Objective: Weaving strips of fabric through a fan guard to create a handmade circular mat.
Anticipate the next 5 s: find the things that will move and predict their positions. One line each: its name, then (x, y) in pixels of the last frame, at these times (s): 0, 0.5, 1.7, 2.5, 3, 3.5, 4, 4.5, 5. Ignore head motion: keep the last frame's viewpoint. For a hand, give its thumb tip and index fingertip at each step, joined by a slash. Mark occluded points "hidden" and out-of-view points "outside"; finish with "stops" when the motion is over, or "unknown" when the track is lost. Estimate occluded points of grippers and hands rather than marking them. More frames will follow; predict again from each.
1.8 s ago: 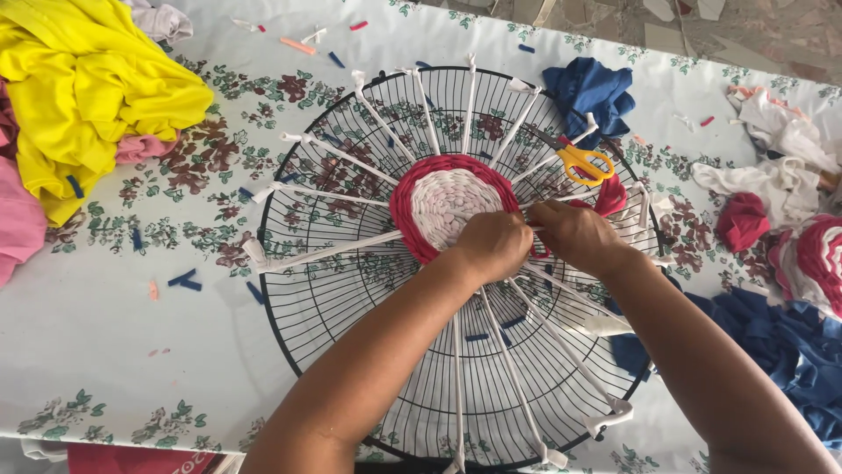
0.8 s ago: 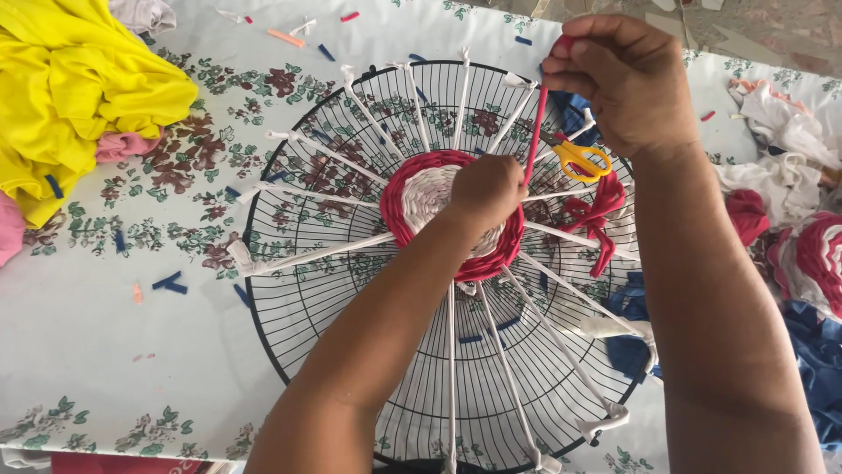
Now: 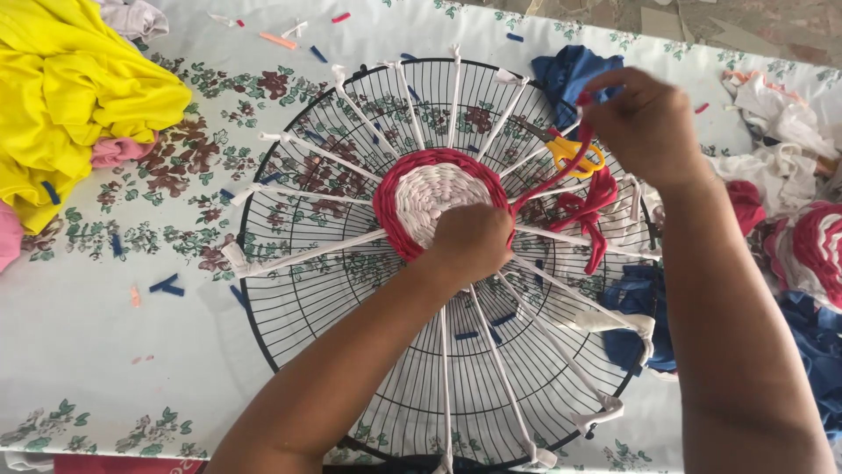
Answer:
red fabric strip: (572, 158) (517, 210) (525, 214) (544, 167) (527, 214) (516, 199) (517, 169) (499, 137) (507, 121)
left hand: (501, 249)/(494, 239) (507, 257)/(501, 247) (520, 230)/(520, 205) (519, 223)/(516, 210) (511, 191)/(510, 182) (497, 169)/(505, 161) (502, 168)/(520, 163) (486, 122)/(491, 120) (507, 71)/(506, 79)
right hand: (591, 114)/(584, 95) (529, 222)/(510, 221) (531, 217)/(528, 184) (571, 116)/(566, 100) (536, 197)/(535, 193) (518, 176)/(511, 164) (527, 171)/(520, 154) (519, 179)/(514, 172) (504, 121)/(502, 83)

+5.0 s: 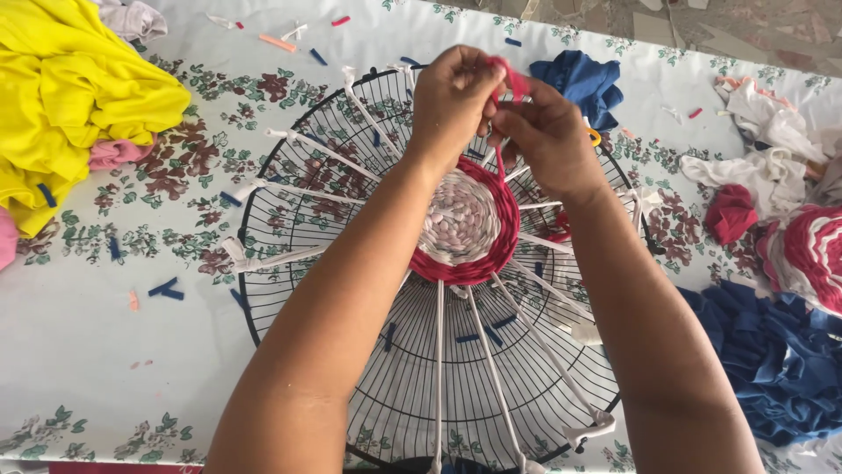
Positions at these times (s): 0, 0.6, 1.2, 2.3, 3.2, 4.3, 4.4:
red fabric strip: (500, 118) (499, 140) (474, 151) (406, 123) (436, 135) (434, 157) (431, 160)
left hand: (500, 69)/(499, 77) (452, 153)/(449, 128) (457, 137)/(467, 128) (406, 114)/(408, 115) (429, 145)/(425, 124) (431, 166)/(419, 137) (431, 170)/(422, 147)
right hand: (498, 119)/(495, 81) (505, 84)/(497, 76) (480, 115)/(477, 93) (423, 143)/(414, 124) (440, 150)/(448, 136) (454, 164)/(447, 157) (443, 172)/(443, 162)

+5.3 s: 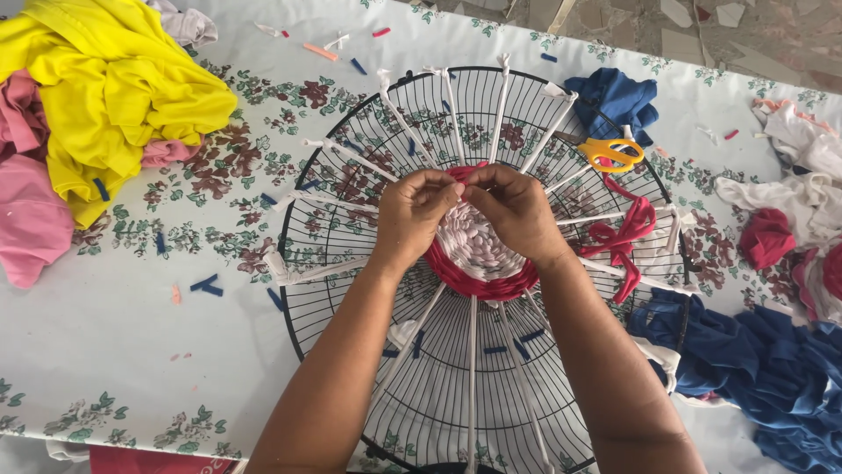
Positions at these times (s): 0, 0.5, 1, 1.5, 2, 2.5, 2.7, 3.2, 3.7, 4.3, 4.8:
yellow-handled scissors: (604, 154) (604, 154) (604, 154) (604, 154) (604, 154) (604, 154) (604, 154) (604, 154) (583, 153) (610, 172) (607, 195)
red fabric strip: (462, 184) (475, 175) (476, 171) (476, 171) (474, 186) (481, 180) (485, 178) (490, 175) (488, 172) (496, 172) (516, 178)
left hand: (459, 193)/(454, 185) (479, 189)/(473, 174) (475, 190)/(473, 179) (473, 189)/(477, 184) (464, 173)/(475, 181) (478, 186)/(482, 178) (480, 189)/(483, 180) (484, 190)/(488, 174) (491, 189)/(487, 157) (487, 174)/(500, 150) (502, 178)/(514, 157)
right hand: (464, 194)/(464, 186) (484, 179)/(483, 177) (481, 178)/(481, 166) (481, 189)/(482, 177) (485, 192)/(477, 187) (498, 192)/(496, 180) (502, 191)/(500, 182) (506, 190)/(501, 187) (579, 163)/(579, 147) (619, 185)/(620, 175) (611, 239)/(599, 200)

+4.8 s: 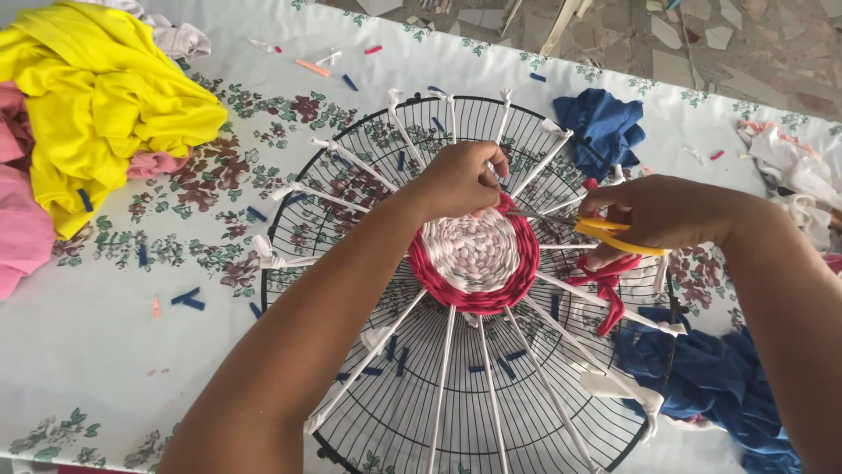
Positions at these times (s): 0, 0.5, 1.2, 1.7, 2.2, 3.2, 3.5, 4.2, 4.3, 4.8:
yellow-handled scissors: (592, 229) (590, 225) (598, 224) (588, 227) (576, 225) (578, 223) (577, 222) (563, 261) (520, 253) (469, 240)
red fabric strip: (504, 203) (502, 200) (510, 203) (506, 206) (515, 213) (515, 213) (514, 212) (507, 181) (500, 162) (479, 198)
left hand: (490, 203)/(502, 182) (485, 201)/(501, 183) (499, 210)/(509, 183) (490, 207)/(515, 179) (504, 210)/(534, 176) (503, 208)/(535, 175) (505, 209)/(532, 169) (495, 176)/(508, 144) (491, 159)/(500, 144) (480, 166)/(489, 179)
right hand: (599, 266)/(587, 226) (600, 251)/(592, 224) (615, 230)/(596, 226) (595, 263)/(590, 226) (580, 265)/(572, 228) (584, 255)/(577, 230) (582, 252)/(575, 229) (579, 295)/(564, 263) (524, 279)/(521, 228) (493, 210)/(497, 208)

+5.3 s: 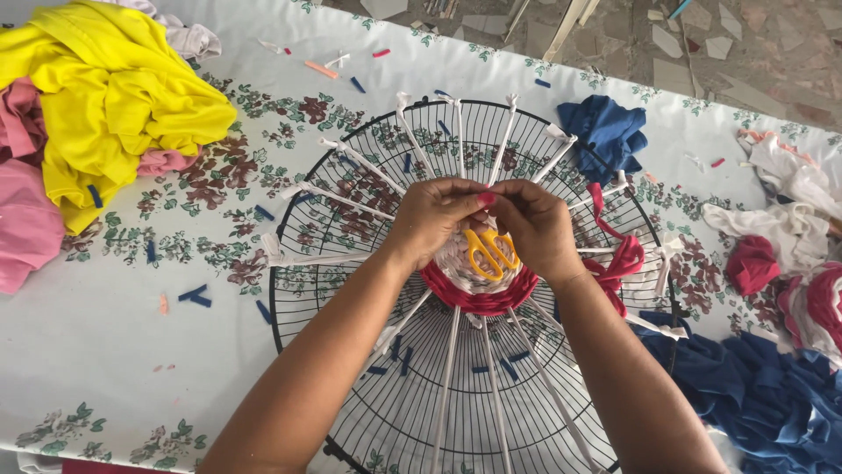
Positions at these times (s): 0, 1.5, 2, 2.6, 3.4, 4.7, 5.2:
red fabric strip: (485, 199) (466, 206) (465, 223) (472, 206) (455, 199) (458, 209) (460, 206)
red fabric strip: (618, 262) (618, 262) (618, 262) (612, 250) (592, 276) stops
left hand: (481, 202)/(480, 189) (462, 217)/(459, 205) (464, 230)/(472, 228) (467, 225)/(460, 227) (444, 223)/(434, 213) (466, 231)/(451, 226) (464, 236)/(447, 227)
right hand: (496, 201)/(492, 192) (472, 208)/(471, 207) (473, 218)/(473, 209) (583, 196)/(590, 184) (473, 227)/(484, 174) (462, 241)/(472, 207) (465, 240)/(473, 204)

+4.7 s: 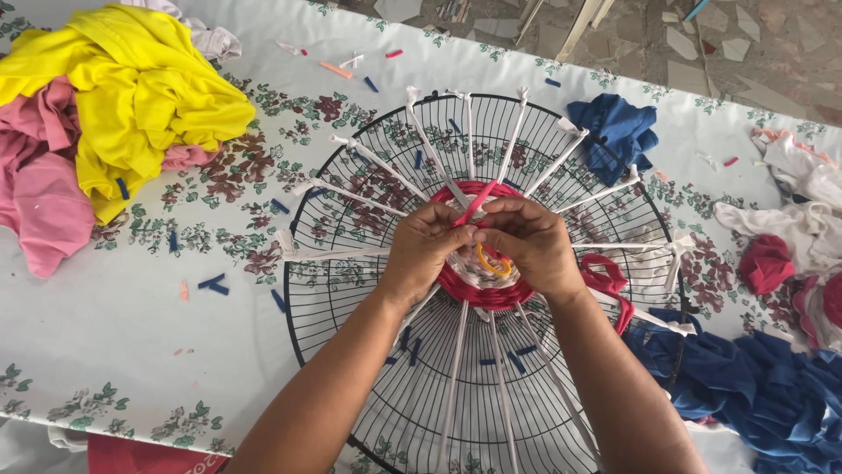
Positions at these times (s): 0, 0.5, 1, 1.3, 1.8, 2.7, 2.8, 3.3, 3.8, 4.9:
yellow-handled scissors: (484, 252) (484, 252) (484, 252) (484, 252) (484, 252) (484, 252) (484, 252) (484, 252) (484, 252) (492, 236)
red fabric strip: (474, 207) (475, 204) (474, 202) (481, 202) (481, 207) (490, 207) (489, 206) (491, 210) (482, 206) (478, 207)
left hand: (481, 229)/(466, 223) (479, 234)/(463, 225) (476, 234)/(460, 222) (487, 236)/(470, 223) (483, 238)/(469, 230) (486, 245)/(476, 238) (484, 245)/(472, 238) (493, 245)/(478, 241) (486, 236)/(470, 236) (479, 241)/(465, 238)
right hand: (477, 239)/(487, 205) (480, 238)/(488, 202) (487, 231)/(499, 187) (487, 229)/(504, 175) (484, 230)/(496, 186) (497, 227)/(513, 182) (494, 231)/(509, 182) (492, 228)/(505, 190) (487, 234)/(504, 196) (502, 258)/(503, 215)

